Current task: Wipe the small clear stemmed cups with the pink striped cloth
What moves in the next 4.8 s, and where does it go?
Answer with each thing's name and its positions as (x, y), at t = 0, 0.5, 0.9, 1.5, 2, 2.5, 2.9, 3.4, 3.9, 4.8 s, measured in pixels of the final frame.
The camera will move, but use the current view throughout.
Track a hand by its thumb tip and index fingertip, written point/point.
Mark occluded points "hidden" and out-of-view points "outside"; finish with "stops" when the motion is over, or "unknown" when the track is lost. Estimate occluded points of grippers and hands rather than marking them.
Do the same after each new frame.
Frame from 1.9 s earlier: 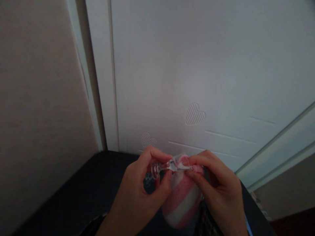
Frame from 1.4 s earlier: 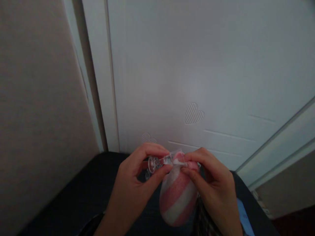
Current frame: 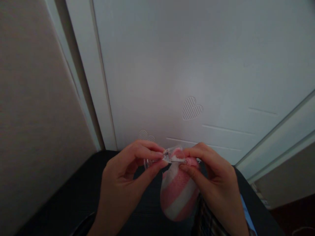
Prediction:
small clear stemmed cup: (165, 157) (165, 159) (168, 161) (167, 161) (166, 160) (164, 161) (167, 161) (164, 163) stops
pink and white striped cloth: (179, 189) (177, 196) (178, 197) (180, 196) (180, 195) (176, 198) (180, 197) (176, 196) (179, 199) (178, 201)
left hand: (160, 162)/(162, 163) (159, 166)/(167, 164) (159, 172)/(168, 167) (161, 167)/(166, 169) (163, 165)/(164, 169) (164, 167)/(161, 173) (169, 162)/(161, 169) (164, 167)/(157, 170) (164, 164)/(167, 159) (164, 167)/(165, 164)
right hand: (179, 164)/(174, 160) (181, 166)/(177, 162) (182, 166)/(177, 160) (183, 164)/(180, 161) (183, 166)/(180, 162) (181, 168)/(179, 164) (184, 167)/(180, 162) (182, 167)/(178, 164) (183, 165)/(179, 160) (182, 168)/(178, 161)

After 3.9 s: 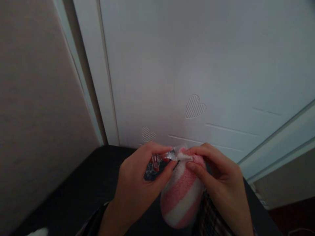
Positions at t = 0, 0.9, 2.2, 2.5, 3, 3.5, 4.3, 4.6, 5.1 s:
small clear stemmed cup: (169, 155) (167, 157) (168, 160) (170, 158) (171, 150) (169, 148) (167, 149) (167, 151) (165, 147)
pink and white striped cloth: (182, 193) (182, 194) (181, 192) (180, 190) (183, 188) (181, 183) (177, 185) (177, 186) (176, 180)
left hand: (168, 159)/(171, 154) (168, 161)/(169, 158) (176, 164)/(170, 159) (173, 158)/(169, 164) (171, 146)/(167, 165) (170, 150)/(171, 161) (173, 149)/(170, 164) (176, 153)/(168, 169) (168, 149)/(165, 155)
right hand: (186, 161)/(183, 155) (186, 163)/(182, 156) (185, 165)/(182, 160) (190, 167)/(187, 160) (190, 165)/(187, 157) (189, 159)/(183, 151) (186, 159)/(182, 149) (181, 159)/(176, 153) (185, 156)/(181, 148)

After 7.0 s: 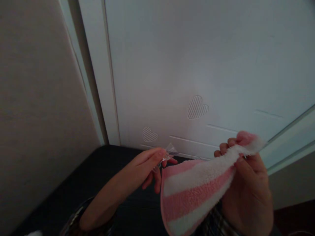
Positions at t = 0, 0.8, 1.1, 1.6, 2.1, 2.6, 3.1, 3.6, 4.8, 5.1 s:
small clear stemmed cup: (166, 155) (158, 141) (165, 142) (169, 147) (164, 146) (171, 147) (174, 154) (173, 154) (168, 156) (171, 160)
pink and white striped cloth: (199, 187) (176, 172) (146, 195) (158, 204) (184, 165) (174, 181) (176, 189) (186, 185) (176, 181) (177, 183)
left hand: (169, 149)/(165, 166) (159, 139)/(160, 154) (166, 142)/(163, 155) (169, 146)/(164, 161) (166, 145)/(166, 157) (172, 149)/(167, 165) (178, 154)/(176, 168) (174, 154)/(175, 156) (169, 158)/(170, 153) (171, 163)/(176, 161)
right hand: (233, 150)/(239, 138) (209, 144)/(214, 133) (176, 161)/(173, 145) (167, 173)/(164, 164) (196, 146)/(194, 150) (192, 154)/(182, 150) (182, 159)/(185, 160) (185, 160)/(188, 162) (185, 160)/(185, 162) (184, 171)/(190, 172)

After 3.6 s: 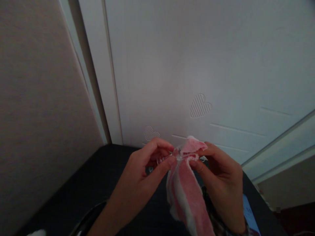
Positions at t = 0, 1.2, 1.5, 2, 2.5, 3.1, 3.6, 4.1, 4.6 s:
small clear stemmed cup: (174, 155) (169, 157) (172, 161) (174, 156) (178, 156) (176, 158) (174, 155) (182, 156) (176, 156)
pink and white striped cloth: (188, 187) (177, 183) (178, 184) (180, 181) (177, 183) (176, 184) (179, 178) (178, 183) (180, 184)
left hand: (176, 155)/(176, 156) (170, 159)/(172, 154) (173, 164)/(177, 162) (167, 159)/(168, 156) (171, 163)/(174, 154) (163, 158)/(166, 152) (168, 160)/(171, 153) (172, 162)/(171, 148) (168, 161)/(167, 153)
right hand: (187, 161)/(189, 163) (187, 161)/(187, 164) (186, 173)/(192, 174) (186, 165)/(192, 171) (189, 161)/(197, 169) (189, 162)/(196, 169) (195, 158)/(198, 162) (195, 163)/(201, 167) (189, 170)/(201, 176)

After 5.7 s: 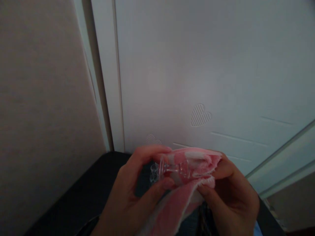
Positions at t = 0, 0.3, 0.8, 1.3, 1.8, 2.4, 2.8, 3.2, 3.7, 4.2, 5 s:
left hand: (171, 175)/(171, 156) (176, 181)/(175, 168) (172, 175)/(173, 163) (177, 178)/(175, 155) (175, 175)/(176, 165) (178, 179)/(177, 167) (176, 177)/(176, 157) (179, 180)/(180, 166) (174, 174)/(176, 167) (179, 175)/(181, 157) (173, 175)/(174, 162)
right hand: (193, 181)/(205, 189) (197, 181)/(207, 189) (198, 181)/(208, 187) (198, 175)/(209, 184) (196, 176)/(207, 183) (197, 173)/(208, 181) (196, 174)/(206, 181) (197, 175)/(206, 180) (195, 174)/(205, 182) (197, 173)/(205, 179) (195, 172)/(192, 167)

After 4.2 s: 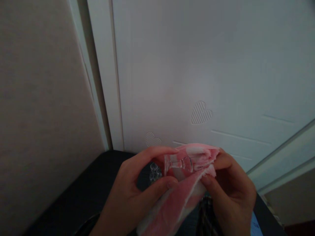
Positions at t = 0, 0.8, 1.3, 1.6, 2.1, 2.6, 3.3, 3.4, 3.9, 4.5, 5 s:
small clear stemmed cup: (183, 163) (178, 163) (179, 163) (181, 164) (180, 162) (179, 162) (180, 164) (180, 164) (183, 161) (184, 165) (186, 169)
pink and white striped cloth: (183, 190) (183, 192) (177, 192) (183, 191) (179, 195) (178, 194) (180, 191) (179, 192) (182, 188) (184, 193) (189, 191)
left hand: (178, 175)/(180, 157) (172, 175)/(173, 162) (172, 173)/(176, 163) (174, 173)/(179, 166) (172, 170)/(177, 158) (169, 166)/(173, 156) (175, 175)/(174, 163) (174, 171)/(175, 164) (174, 176)/(172, 150) (177, 176)/(175, 163) (181, 186)/(180, 172)
right hand: (197, 173)/(205, 179) (194, 172)/(192, 167) (192, 171)/(192, 172) (195, 171)/(193, 163) (195, 169)/(193, 170) (195, 171)/(198, 172) (196, 171)/(197, 172) (197, 173)/(199, 174) (198, 170)/(202, 173) stops

